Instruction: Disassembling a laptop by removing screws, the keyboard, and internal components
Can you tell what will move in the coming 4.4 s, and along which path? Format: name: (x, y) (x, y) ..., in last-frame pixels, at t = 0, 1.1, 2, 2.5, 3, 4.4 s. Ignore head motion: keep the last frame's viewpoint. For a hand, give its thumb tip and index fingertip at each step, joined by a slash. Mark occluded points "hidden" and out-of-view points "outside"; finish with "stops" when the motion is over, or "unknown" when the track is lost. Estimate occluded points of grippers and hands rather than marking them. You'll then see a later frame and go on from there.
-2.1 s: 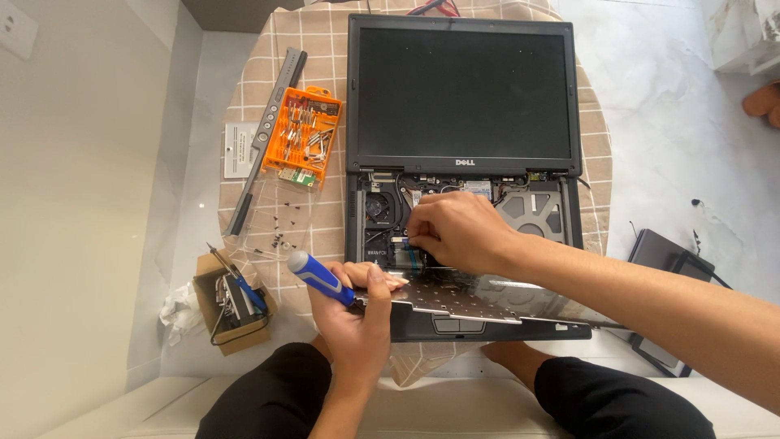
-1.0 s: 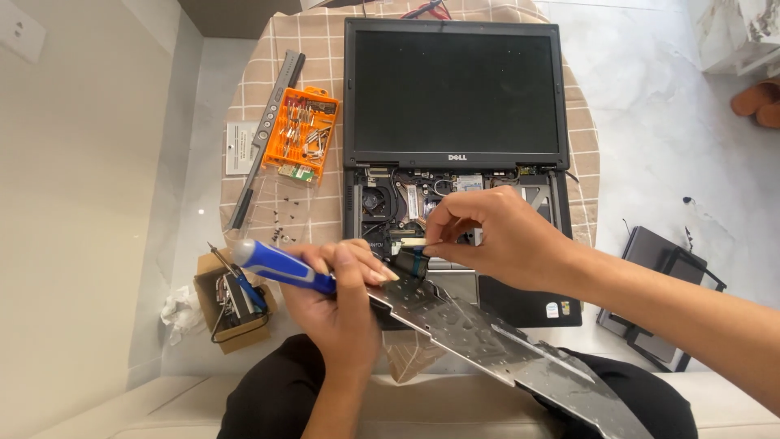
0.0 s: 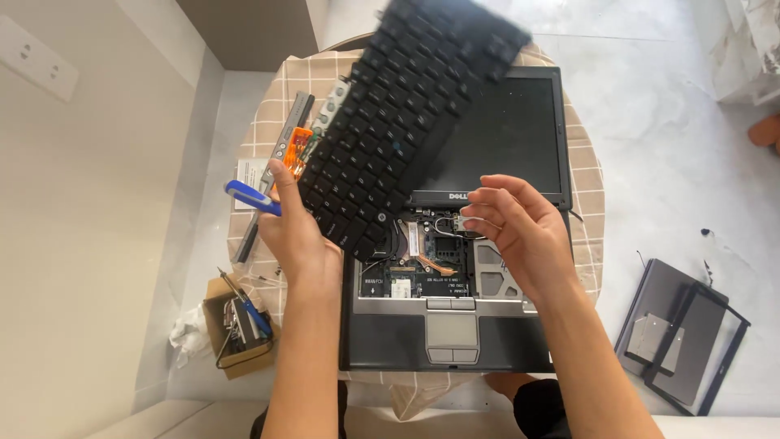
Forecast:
blue-handled screwdriver: (255, 199) (299, 327) (287, 246) (283, 217) (356, 192) (366, 198)
black laptop keyboard: (402, 119) (472, 121) stops
black display cable: (398, 241) (398, 241) (410, 232) (402, 237) (395, 236) (386, 233)
left hand: (272, 155)/(288, 194) (343, 275)/(335, 289) unknown
right hand: (504, 198)/(485, 179) (561, 152)/(536, 162) (432, 219)/(417, 212) (404, 213)/(401, 210) (394, 215)/(399, 215) (384, 224)/(389, 235)

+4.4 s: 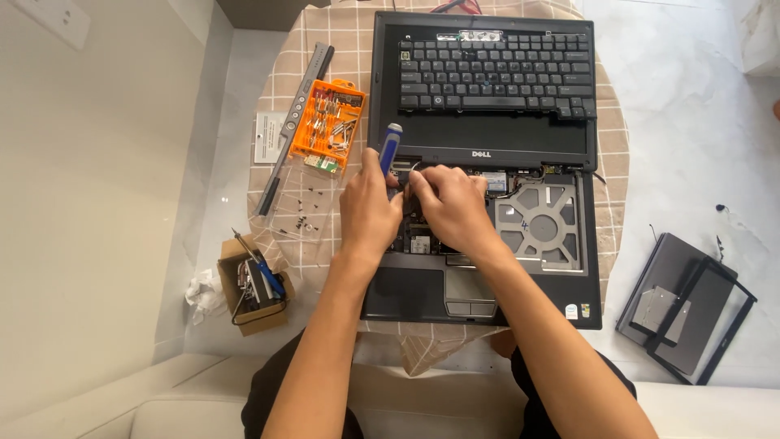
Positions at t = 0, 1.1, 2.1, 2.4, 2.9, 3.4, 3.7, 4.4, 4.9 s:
blue-handled screwdriver: (389, 152) (378, 133) (469, 157) stops
thin antenna wire bundle: hidden (534, 186) (521, 188) (519, 189) (520, 184) (569, 140) (569, 167) (598, 158) (634, 150)
left hand: (399, 198)/(384, 169) (415, 147)/(394, 140) (483, 210)/(458, 178) stops
right hand: (407, 179)/(410, 191) (536, 196)/(531, 182) (513, 184)/(517, 186) (508, 188)/(511, 194) (515, 184)/(514, 186) (523, 156)/(516, 162) (538, 186)/(541, 146) (584, 147)/(585, 147) (558, 179)/(567, 181)

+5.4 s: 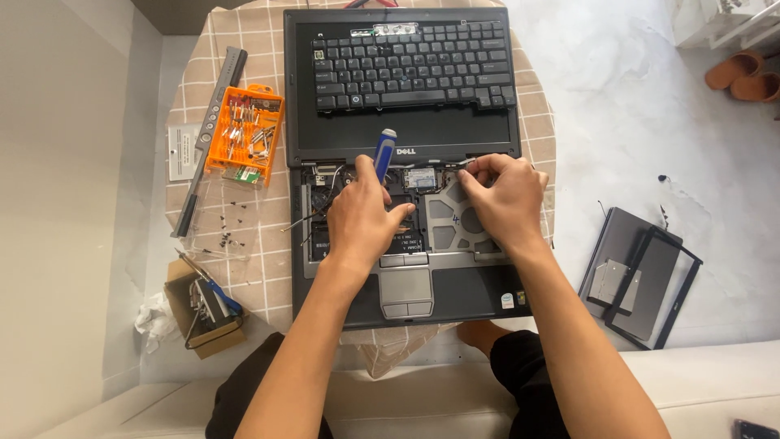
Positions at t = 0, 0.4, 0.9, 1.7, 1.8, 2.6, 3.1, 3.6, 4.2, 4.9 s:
blue-handled screwdriver: (384, 156) (383, 155) (382, 157) (385, 157) (383, 156) (380, 156) (378, 140) (246, 111) (261, 116) (159, 133)
black laptop keyboard: (413, 69) (413, 69) (413, 69) (413, 69) (413, 69) (413, 69) (413, 69) (413, 69) (413, 69) (392, 36)
Dell laptop display panel: (401, 87) (401, 87) (401, 87) (401, 87) (401, 87) (401, 87) (401, 87) (401, 87) (404, 88) (373, 56)
thin antenna wire bundle: (461, 162) (452, 153) (454, 159) (452, 164) (430, 143) (443, 168) (458, 164) outside stops
left hand: (409, 211)/(375, 177) (409, 211)/(375, 177) (409, 211)/(376, 180) (409, 210)/(375, 178) (408, 210)/(376, 179) (424, 191)/(392, 180) (427, 153)/(400, 157) (305, 121)/(280, 123) (308, 143)/(274, 132) (214, 110)/(194, 133)
right hand: (456, 177)/(464, 174) (462, 172)/(462, 170) (452, 169)/(456, 169) (435, 182)/(436, 181) (437, 170)/(437, 171) (435, 186)/(439, 173) (467, 178)/(470, 153) (524, 142)/(526, 135) (506, 127)/(516, 116) (513, 123)/(518, 111)

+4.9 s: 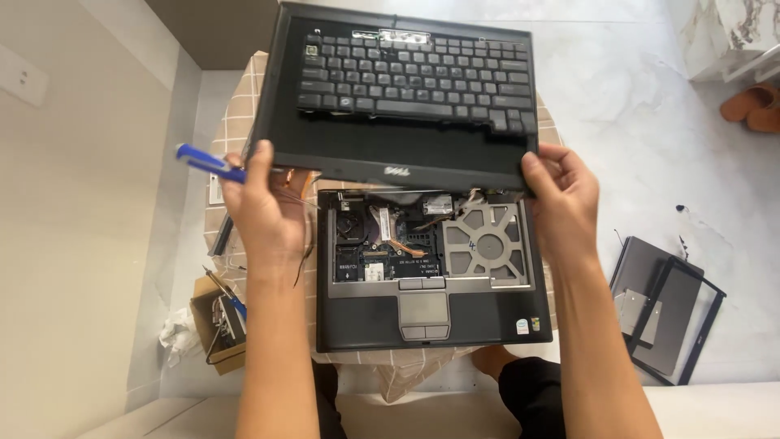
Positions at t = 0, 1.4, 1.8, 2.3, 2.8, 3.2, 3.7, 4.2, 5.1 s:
blue-handled screwdriver: (213, 165) (263, 183) (285, 172) (272, 156) (290, 152) (291, 154) (298, 154) (281, 197) (298, 249)
black laptop keyboard: (417, 80) (454, 95) (434, 91) (396, 124) (396, 125) (391, 124) stops
Dell laptop display panel: (400, 98) (457, 92) (446, 84) (410, 123) (411, 123) (405, 119) stops
left hand: (261, 146)/(241, 164) (269, 171)/(285, 172) (330, 164)/(304, 175) (307, 161)/(292, 168) (316, 169)/(296, 169) (315, 176)/(299, 173) (317, 178)/(301, 174) (321, 227)/(286, 208) (327, 281)/(301, 266)
right hand: (528, 159)/(532, 148) (486, 144)/(480, 146) (423, 150)/(434, 147) (526, 155)/(521, 143) (506, 155)/(512, 138) (492, 171)/(512, 135) (485, 180)/(508, 143) (510, 213)/(538, 182) (498, 271)/(522, 245)

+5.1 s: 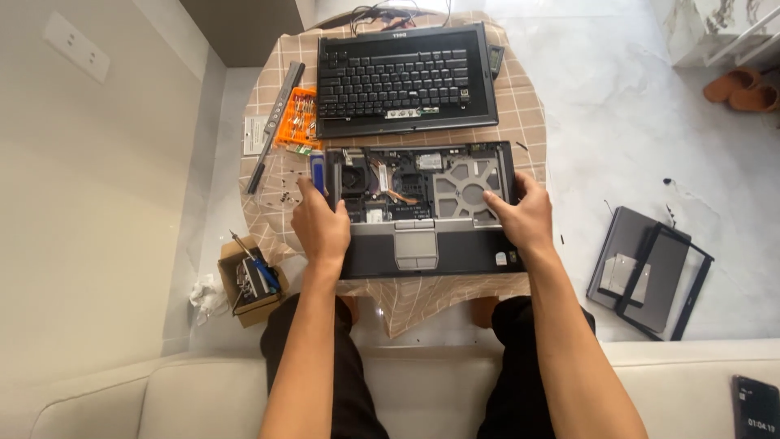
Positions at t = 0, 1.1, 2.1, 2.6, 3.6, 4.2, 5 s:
blue-handled screwdriver: (318, 174) (299, 187) (470, 132) (481, 131) (288, 221) (287, 222) (302, 244)
laptop base with exposed motherboard: (424, 209) (413, 215) (409, 220) stops
left hand: (341, 203)/(321, 188) (331, 204)/(313, 200) (455, 157)/(451, 142) (455, 158)/(463, 138) (329, 237)/(295, 232) (327, 243)/(295, 233) (320, 260)/(300, 259)
right hand: (481, 194)/(502, 175) (484, 192)/(501, 177) (468, 149)/(476, 148) (477, 150)/(485, 153) (475, 183)/(485, 160) (469, 177)/(480, 156) (489, 273)/(503, 245)

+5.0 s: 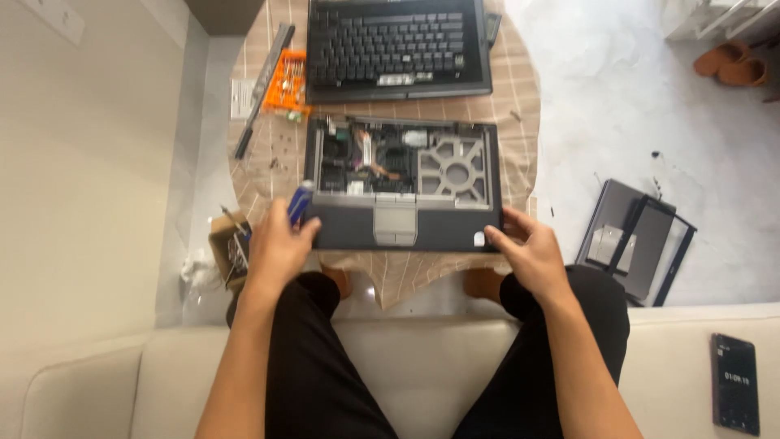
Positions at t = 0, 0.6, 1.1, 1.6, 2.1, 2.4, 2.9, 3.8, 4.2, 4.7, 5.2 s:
blue-handled screwdriver: (299, 205) (272, 213) (273, 216) (280, 217) (287, 217) (280, 218) (296, 217) (296, 216) (295, 215) (303, 210) (290, 211)
left hand: (317, 221)/(297, 221) (320, 226)/(291, 227) (317, 228)/(292, 230) (306, 223)/(296, 236) (313, 227)/(300, 239) (310, 227)/(297, 235) (309, 229)/(304, 238) (310, 227)/(305, 237) (313, 229)/(308, 236) (314, 230)/(312, 236) (311, 224)/(304, 226)
right hand: (485, 232)/(499, 206) (457, 252)/(486, 196) (368, 255)/(377, 201) (364, 253)/(372, 207) (368, 256)/(374, 212) (396, 258)/(401, 206) (394, 255)/(400, 213) (401, 253)/(403, 218) (441, 252)/(452, 201) (443, 248)/(450, 205) (448, 245)/(457, 202)

